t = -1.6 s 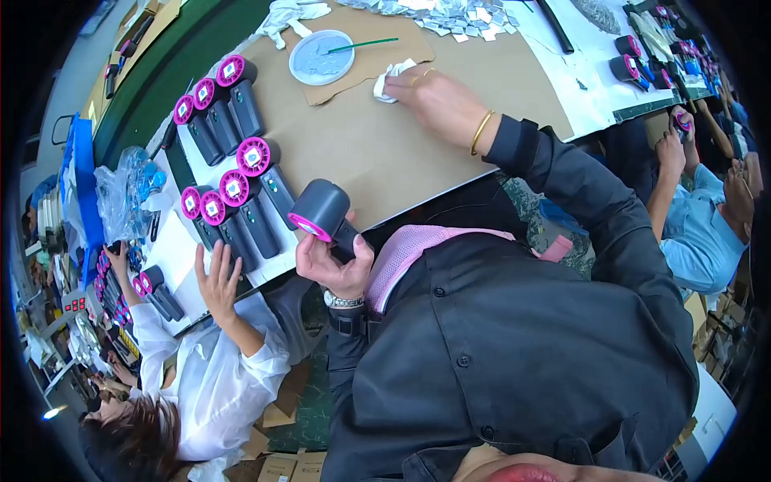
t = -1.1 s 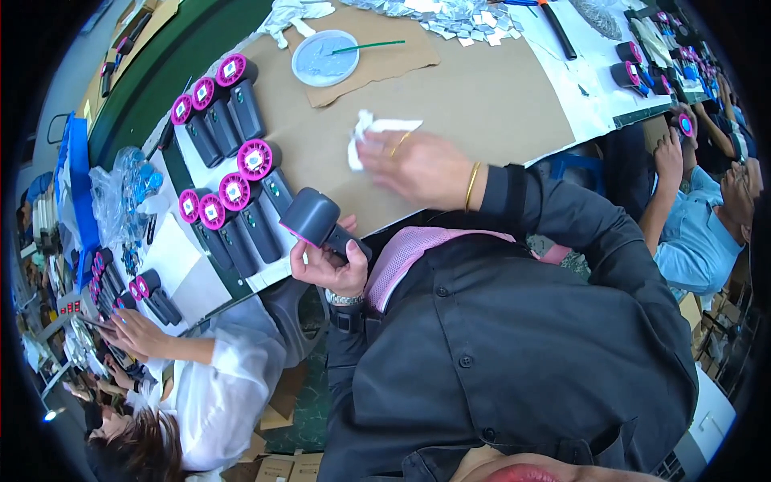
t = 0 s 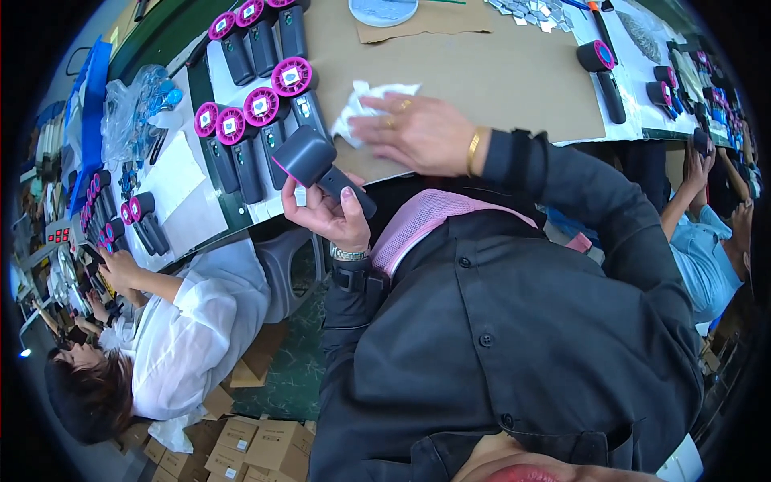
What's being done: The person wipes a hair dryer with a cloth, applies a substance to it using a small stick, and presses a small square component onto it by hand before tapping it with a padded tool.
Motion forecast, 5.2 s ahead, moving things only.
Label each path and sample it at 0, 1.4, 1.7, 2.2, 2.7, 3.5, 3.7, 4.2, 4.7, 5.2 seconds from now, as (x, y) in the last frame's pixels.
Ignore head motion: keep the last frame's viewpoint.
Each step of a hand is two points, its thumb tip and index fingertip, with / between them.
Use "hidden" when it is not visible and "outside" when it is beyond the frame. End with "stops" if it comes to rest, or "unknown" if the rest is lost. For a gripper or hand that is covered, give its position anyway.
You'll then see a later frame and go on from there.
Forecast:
dark gray hair dryer with pink ring: (313, 165) (305, 165) (294, 167) (269, 196) (336, 168) (383, 161) (380, 162) (386, 156) stops
white wiping cloth: (366, 108) (461, 98) (435, 117) (350, 77) (406, 124) (466, 98) (465, 117) (458, 126) stops
left hand: (346, 185)/(284, 177) (336, 188)/(279, 177) (320, 194)/(268, 175) (290, 230)/(237, 202) (350, 204)/(292, 151) (392, 200)/(333, 129) (388, 195)/(332, 129) (393, 187)/(336, 125) (395, 185)/(342, 122) (393, 181)/(345, 122)
right hand: (382, 155)/(361, 134) (492, 82)/(485, 55) (455, 163)/(435, 122) (376, 105)/(356, 87) (422, 107)/(407, 94) (478, 83)/(466, 77) (471, 110)/(453, 100) (444, 141)/(432, 118) (443, 141)/(433, 121) (451, 138)/(438, 124)

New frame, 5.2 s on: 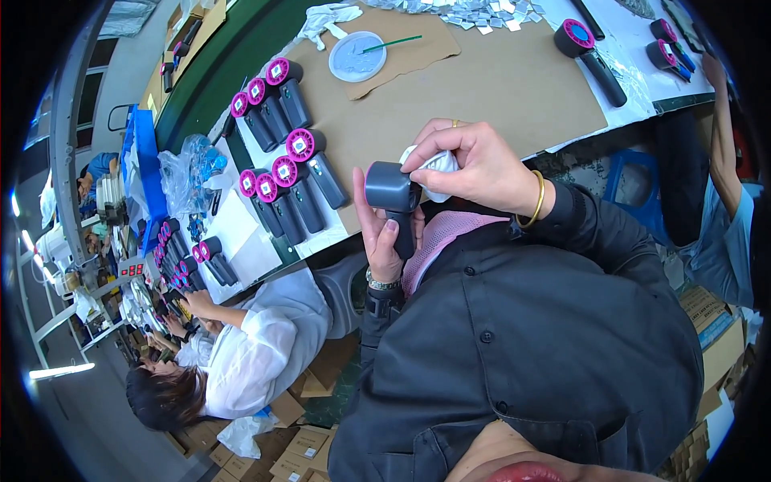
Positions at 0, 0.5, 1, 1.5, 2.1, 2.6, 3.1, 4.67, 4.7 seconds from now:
dark gray hair dryer with pink ring: (393, 195) (394, 195) (391, 187) (398, 185) (404, 186) (402, 186) (413, 190) (517, 179) (517, 179)
white wiping cloth: (434, 167) (441, 170) (440, 173) (448, 169) (450, 170) (451, 171) (459, 158) (563, 182) (563, 182)
left hand: (393, 220)/(355, 172) (395, 226)/(361, 169) (387, 212)/(367, 157) (394, 207)/(370, 155) (398, 202)/(382, 161) (390, 201)/(387, 162) (390, 206)/(404, 159) (523, 184)/(513, 168) (523, 185)/(512, 167)
right hand: (421, 180)/(408, 171) (424, 173)/(407, 163) (417, 194)/(399, 161) (425, 183)/(408, 160) (431, 180)/(415, 161) (428, 181)/(415, 164) (439, 166)/(426, 153) (543, 194)/(546, 178) (544, 194)/(546, 178)

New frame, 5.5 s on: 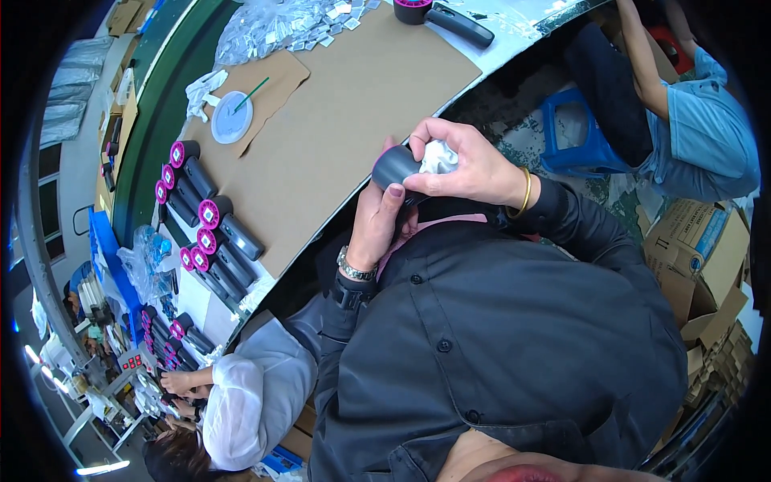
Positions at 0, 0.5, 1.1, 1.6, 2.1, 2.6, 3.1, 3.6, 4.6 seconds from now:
dark gray hair dryer with pink ring: (396, 172) (394, 185) (388, 178) (385, 179) (371, 197) (265, 257) (262, 263) (291, 192) (321, 183)
white wiping cloth: (438, 158) (439, 167) (434, 158) (431, 158) (348, 181) (291, 186) (278, 218) (347, 173) (378, 186)
left hand: (389, 180)/(397, 155) (357, 179)/(419, 188) (380, 199)/(376, 143) (385, 202)/(371, 141) (342, 206)/(341, 142) (238, 299)/(236, 234) (243, 298)/(239, 247) (253, 237)/(263, 160) (307, 223)/(309, 159)
right hand: (414, 178)/(414, 163) (410, 162)/(403, 157) (413, 183)/(406, 160) (409, 182)/(405, 165) (358, 183)/(330, 167) (291, 176)/(282, 176) (300, 222)/(286, 217) (306, 182)/(293, 150) (341, 181)/(317, 149)

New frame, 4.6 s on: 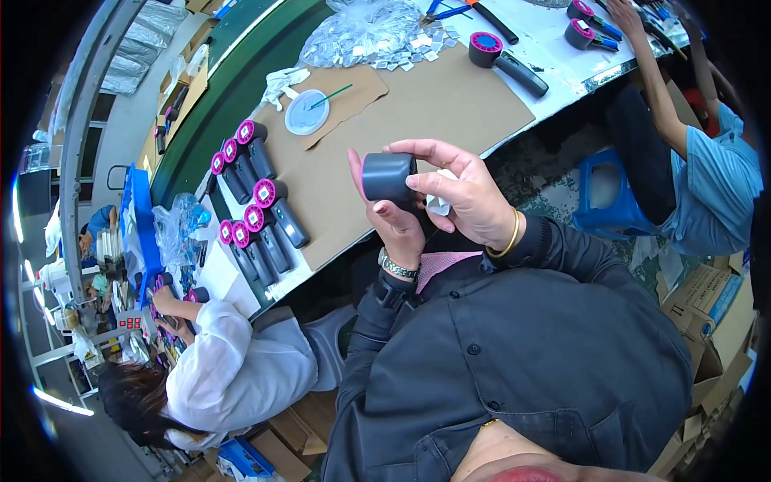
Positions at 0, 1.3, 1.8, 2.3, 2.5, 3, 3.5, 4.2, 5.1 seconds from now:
dark gray hair dryer with pink ring: (390, 181) (398, 182) (412, 182) (411, 182) (412, 182) (411, 183) (410, 184) (405, 187) (249, 241)
white wiping cloth: (441, 192) (456, 185) (467, 181) (468, 181) (468, 183) (471, 189) (472, 187) (465, 187) (369, 201)
left hand: (377, 206)/(379, 161) (373, 202)/(363, 154) (399, 198)/(371, 153) (394, 194)/(380, 153) (390, 192)/(386, 154) (389, 200)/(385, 151) (397, 204)/(381, 151) (388, 207)/(374, 151) (221, 283)/(249, 204)
right hand: (412, 179)/(393, 150) (424, 176)/(407, 155) (437, 177)/(424, 153) (439, 176)/(426, 154) (437, 179)/(424, 158) (440, 182)/(426, 161) (438, 182)/(425, 162) (431, 181)/(417, 164) (333, 193)/(324, 192)

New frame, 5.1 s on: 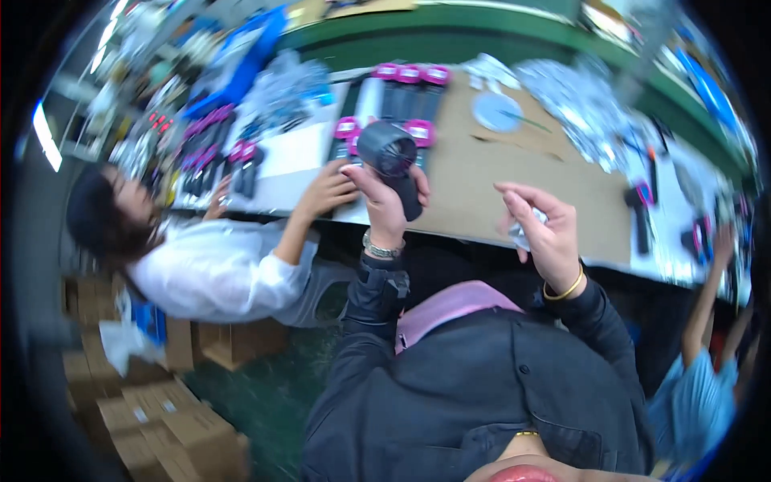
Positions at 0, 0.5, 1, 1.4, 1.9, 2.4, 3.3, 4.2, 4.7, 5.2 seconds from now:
dark gray hair dryer with pink ring: (390, 159) (264, 196) (296, 219) (301, 223) (300, 223) (298, 225) (298, 222) (312, 177) (319, 175) (324, 175)
white wiping cloth: (526, 228) (347, 198) (323, 211) (323, 216) (324, 214) (324, 219) (323, 214) (354, 176) (359, 172) (366, 174)
left hand: (340, 169)/(408, 131) (236, 217)/(286, 192) (268, 237)/(292, 210) (277, 242)/(283, 218) (280, 238)/(280, 217) (277, 236)/(279, 217) (275, 233)/(284, 213) (280, 185)/(293, 157) (288, 182)/(298, 156) (294, 183)/(302, 155)
right hand: (510, 198)/(496, 188) (323, 194)/(320, 201) (294, 212)/(296, 196) (296, 220)/(299, 204) (297, 214)/(299, 205) (302, 204)/(299, 203) (297, 202)/(297, 196) (319, 169)/(323, 153) (325, 165)/(328, 153) (333, 166)/(333, 154)

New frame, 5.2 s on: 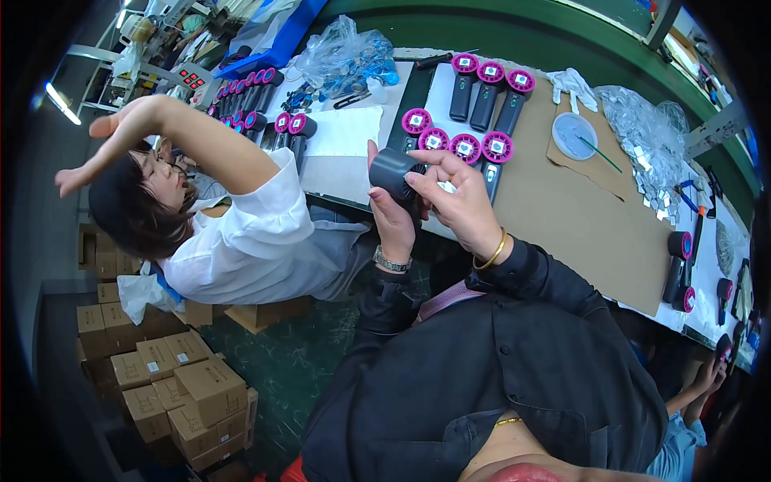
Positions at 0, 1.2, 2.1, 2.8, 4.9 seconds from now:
dark gray hair dryer with pink ring: (396, 177) (450, 189) (452, 216) (463, 221) (472, 227)
white wiping cloth: (445, 188) (501, 208) (514, 226) (508, 232) (524, 227)
left hand: (367, 188)/(369, 145) (427, 193)/(433, 153) (427, 245)/(429, 177) (451, 245)/(435, 177) (444, 232)/(458, 183)
right hand: (412, 175)/(409, 156) (502, 214)/(500, 192) (488, 231)/(489, 204) (481, 228)/(481, 207) (507, 214)/(498, 204)

